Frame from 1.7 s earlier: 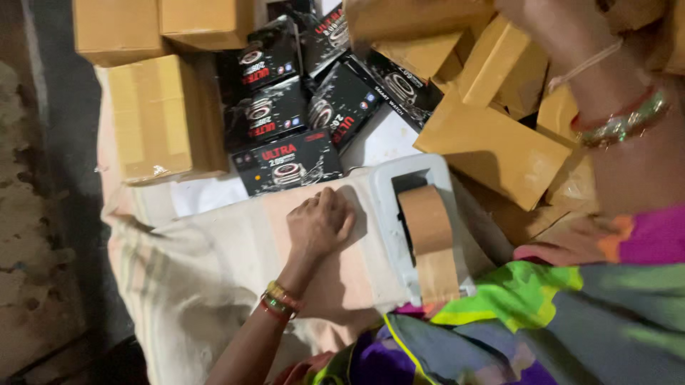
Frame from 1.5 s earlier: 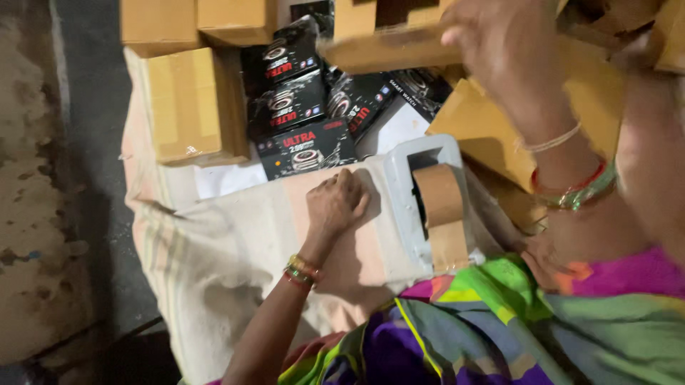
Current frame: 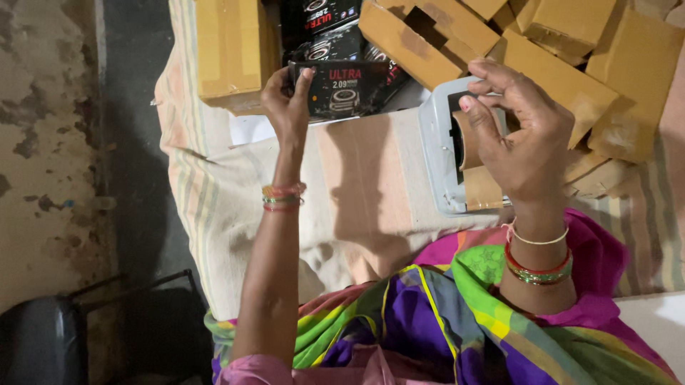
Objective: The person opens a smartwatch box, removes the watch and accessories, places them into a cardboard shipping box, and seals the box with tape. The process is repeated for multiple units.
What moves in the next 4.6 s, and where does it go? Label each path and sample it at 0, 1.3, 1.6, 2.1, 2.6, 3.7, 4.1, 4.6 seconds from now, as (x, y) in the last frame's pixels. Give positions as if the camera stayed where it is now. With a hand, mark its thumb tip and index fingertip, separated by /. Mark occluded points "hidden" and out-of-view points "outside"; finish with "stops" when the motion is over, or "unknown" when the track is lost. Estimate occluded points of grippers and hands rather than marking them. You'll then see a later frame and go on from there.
black smartwatch box (lid): (340, 89) (379, 125) (375, 121) (359, 138) (380, 138) stops
left hand: (305, 75)/(297, 75) (362, 150)/(362, 131) (365, 152)/(364, 133) (335, 146)/(339, 134) (342, 160)/(342, 137) (362, 154)/(359, 132) stops
right hand: (463, 98)/(475, 70) (371, 175)/(395, 122) (370, 165)/(387, 123) (392, 177)/(364, 132) (405, 129)/(409, 107) (368, 174)/(378, 125) (367, 174)/(373, 126) (368, 168)/(373, 126)

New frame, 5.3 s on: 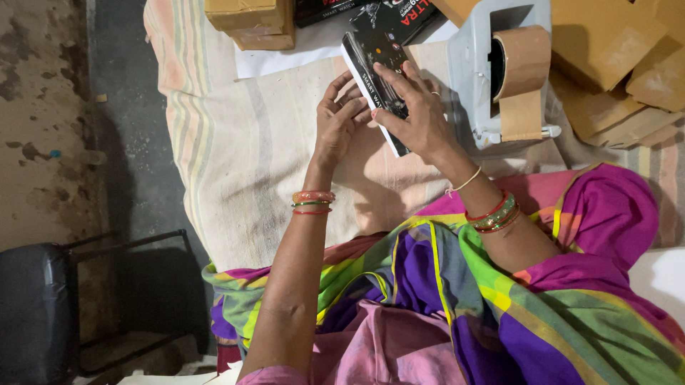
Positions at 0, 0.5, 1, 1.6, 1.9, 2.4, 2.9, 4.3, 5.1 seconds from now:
black smartwatch box (lid): (382, 83) (390, 68) (409, 54) (383, 84) (405, 99) (390, 88) (390, 88) (390, 88) (377, 95)
white tray with watch and orange strap: (369, 98) (372, 103) (375, 101) (306, 95) (351, 92) (369, 90) (370, 100) (355, 81) (323, 81)
left hand: (359, 100)/(354, 74) (360, 97)/(352, 75) (345, 103)/(334, 85) (267, 106)/(268, 91) (308, 92)/(319, 91) (351, 90)/(336, 69) (343, 85)/(349, 86) (313, 83)/(339, 78) (286, 99)/(303, 84)
right hand: (376, 114)/(379, 61) (391, 95)/(404, 53) (412, 82)/(424, 36) (392, 129)/(377, 84) (422, 78)/(412, 65) (383, 99)/(394, 72) (383, 90)/(395, 87) (389, 87)/(385, 100) (394, 105)/(399, 67)

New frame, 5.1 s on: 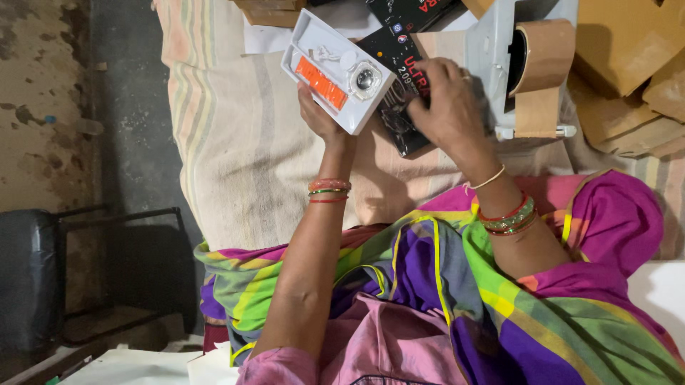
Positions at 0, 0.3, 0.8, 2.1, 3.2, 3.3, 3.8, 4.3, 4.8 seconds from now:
black smartwatch box (lid): (400, 88) (402, 76) (424, 49) (367, 72) (486, 25) (542, 9) outside (581, 5) (476, 24)
brown cardboard shipping box: (478, 6) (478, 6) (478, 6) (478, 6) hidden hidden outside (412, 93) (410, 128)
left hand: (299, 88)/(317, 73) (300, 84)/(319, 70) (311, 82)/(328, 76) (342, 72)/(354, 63) outside outside outside (376, 80)/(379, 71) (387, 96)/(385, 78)
right hand: (410, 101)/(420, 63) (399, 143)/(416, 69) (419, 82)/(436, 39) (378, 139)/(375, 69) (503, 23)/(503, 23) (566, 7)/(567, 2) outside outside (463, 49)/(452, 36)

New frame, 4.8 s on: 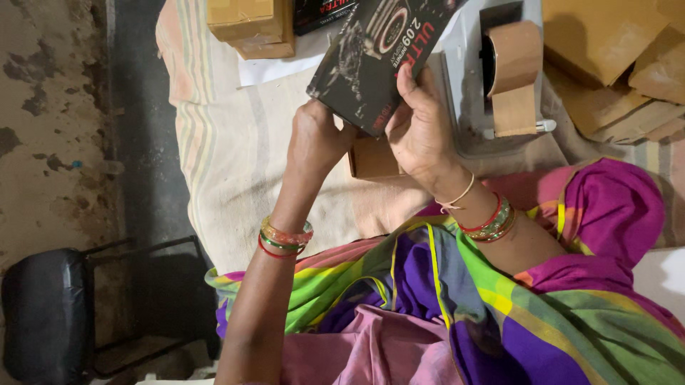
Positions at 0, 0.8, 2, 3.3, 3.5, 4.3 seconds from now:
black smartwatch box (lid): (383, 56) (393, 56) (388, 93) (372, 113) stops
brown cardboard shipping box: (377, 144) (389, 118) (371, 118) (373, 114) stops
left hand: (354, 116)/(350, 100) (382, 157)/(377, 147) (306, 72)/(299, 44) (307, 63)/(308, 59) (313, 58)/(315, 49) (331, 62)/(339, 51)
right hand: (410, 68)/(400, 56) (402, 68)/(420, 40) (397, 114)/(401, 27) (389, 162)/(363, 142) (393, 166)/(372, 141) (394, 165)/(359, 118)

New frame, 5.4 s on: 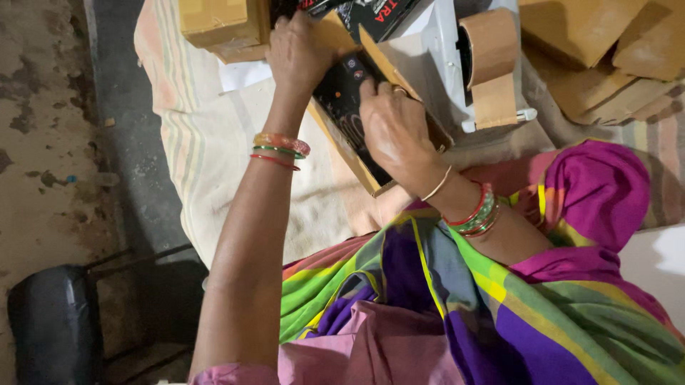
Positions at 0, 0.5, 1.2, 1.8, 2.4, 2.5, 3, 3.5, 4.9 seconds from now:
black smartwatch box (lid): (351, 107) (366, 126) (368, 113) (377, 102) (377, 102) (377, 102) (377, 102) (377, 102) hidden
brown cardboard shipping box: (369, 109) (378, 107) (379, 105) (382, 113) (377, 96) (378, 96) (375, 97) (381, 99) (370, 100)
left hand: (339, 50)/(307, 17) (337, 43)/(325, 27) (339, 49)/(327, 38) (319, 72)/(326, 52) (343, 68)/(329, 18) (333, 83)/(310, 14) (327, 83)/(333, 76) (374, 174)/(339, 58) (362, 100)/(337, 64)
right hand: (377, 110)/(368, 81) (367, 105)/(334, 72) (373, 112)/(338, 87) (398, 102)/(407, 73) (404, 75)/(410, 62) (405, 76)/(407, 54) (407, 76)/(405, 49) (407, 77)/(407, 53) (380, 92)/(387, 68)

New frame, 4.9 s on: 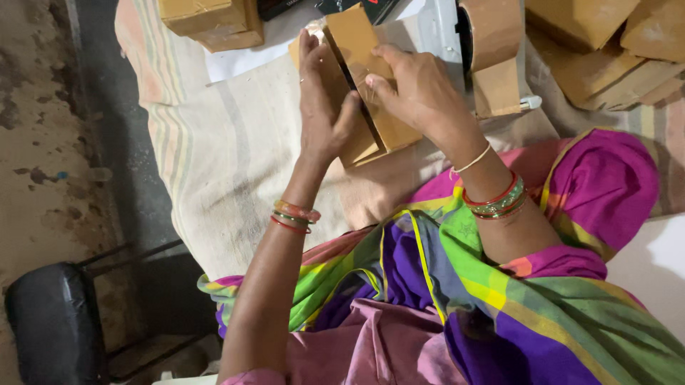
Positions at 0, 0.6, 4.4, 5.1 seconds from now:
brown cardboard shipping box: (359, 86) (347, 95) (366, 91) (370, 76)
left hand: (350, 86)/(323, 46) (331, 71)/(294, 38) (283, 48)/(292, 71) (296, 69)/(302, 92)
right hand: (369, 77)/(376, 51) (377, 159)/(373, 93) (423, 113)/(443, 83) (407, 81)/(440, 34)

